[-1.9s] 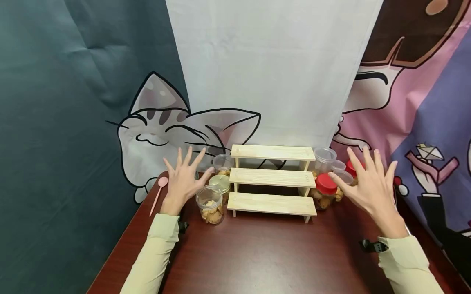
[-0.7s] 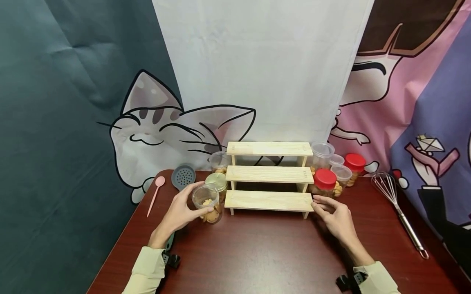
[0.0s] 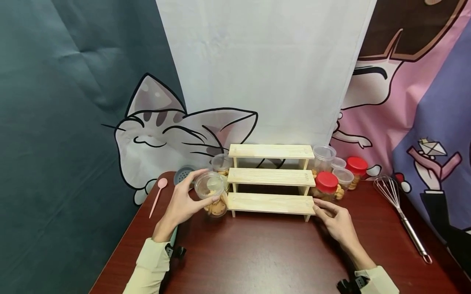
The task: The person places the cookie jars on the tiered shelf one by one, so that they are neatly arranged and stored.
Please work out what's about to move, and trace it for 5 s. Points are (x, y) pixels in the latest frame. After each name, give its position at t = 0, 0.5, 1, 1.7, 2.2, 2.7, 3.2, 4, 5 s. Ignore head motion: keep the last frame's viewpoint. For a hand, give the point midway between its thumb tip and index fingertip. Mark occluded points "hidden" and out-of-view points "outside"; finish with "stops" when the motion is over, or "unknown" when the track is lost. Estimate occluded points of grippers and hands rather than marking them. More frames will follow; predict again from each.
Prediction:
large clear cookie jar: (212, 194) (233, 178) (250, 158) (269, 140) (281, 136) (300, 135) stops
left hand: (211, 184) (232, 167) (251, 148) (268, 128) (282, 124) (304, 123) (305, 121) (286, 137) (218, 181)

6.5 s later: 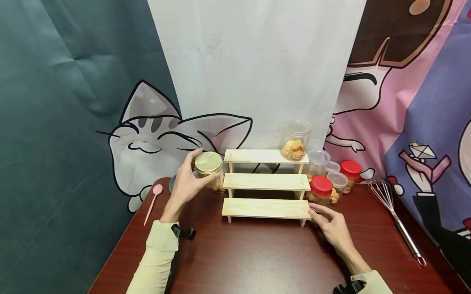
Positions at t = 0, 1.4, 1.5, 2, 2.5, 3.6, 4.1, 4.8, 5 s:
gold-lidded cookie jar: (209, 169) (262, 144) stops
clear plastic cookie tub: (219, 184) (219, 184) (219, 184) (219, 184) (219, 184) (217, 174) (217, 174) (210, 167) (208, 161)
left hand: (209, 162) (263, 139) (262, 143) (262, 148) (255, 149) (214, 166) (216, 170) (206, 161) (205, 155)

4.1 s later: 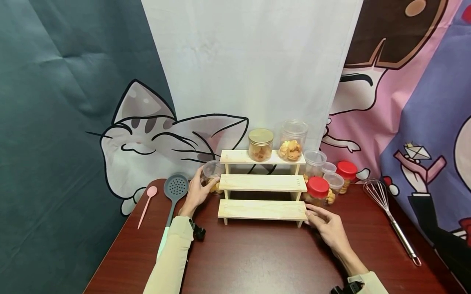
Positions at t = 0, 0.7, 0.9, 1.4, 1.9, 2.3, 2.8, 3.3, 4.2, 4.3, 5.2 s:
clear plastic cookie tub: (213, 176) (206, 169) (204, 163) (209, 145) (223, 142) (231, 141) stops
left hand: (212, 172) (201, 162) (200, 156) (205, 138) (222, 132) (229, 131) (227, 130) (228, 132) (227, 134) (228, 134) (218, 180)

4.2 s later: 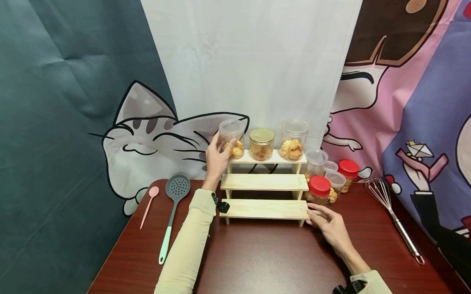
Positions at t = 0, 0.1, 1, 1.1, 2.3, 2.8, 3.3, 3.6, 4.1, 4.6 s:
red-lidded cookie jar: (318, 191) (318, 191) (318, 191) (318, 191) (319, 196) (321, 201) (327, 191) (326, 179) (308, 171) (296, 168)
left hand: (228, 133) (229, 133) (219, 180) (219, 187) (223, 201) stops
right hand: (308, 210) (309, 210) (310, 209) (315, 205) (326, 193) (324, 197) (329, 182) (327, 169) (304, 161) (293, 157)

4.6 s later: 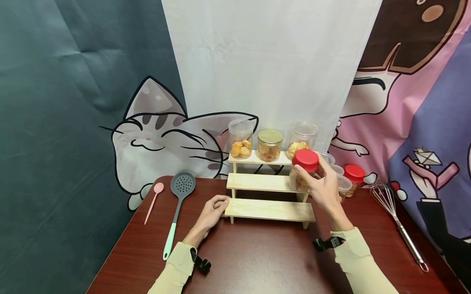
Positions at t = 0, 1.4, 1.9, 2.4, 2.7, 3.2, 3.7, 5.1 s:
red-lidded cookie jar: (303, 170) (247, 168) stops
small clear tub of smiley cookies: (341, 187) (341, 187) (341, 187) (341, 187) (341, 187) (337, 191) (336, 190) (327, 190)
right hand: (302, 159) (244, 158) (246, 161) (273, 180) (322, 182) (346, 183) (338, 185) (326, 183)

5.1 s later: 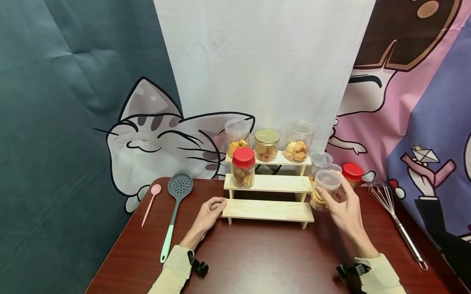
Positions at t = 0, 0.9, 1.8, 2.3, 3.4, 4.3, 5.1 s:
small clear tub of smiley cookies: (324, 189) (297, 178) (278, 169) (272, 167) stops
right hand: (324, 182) (296, 168) (275, 160) (271, 159) (278, 173) (348, 179) (357, 171)

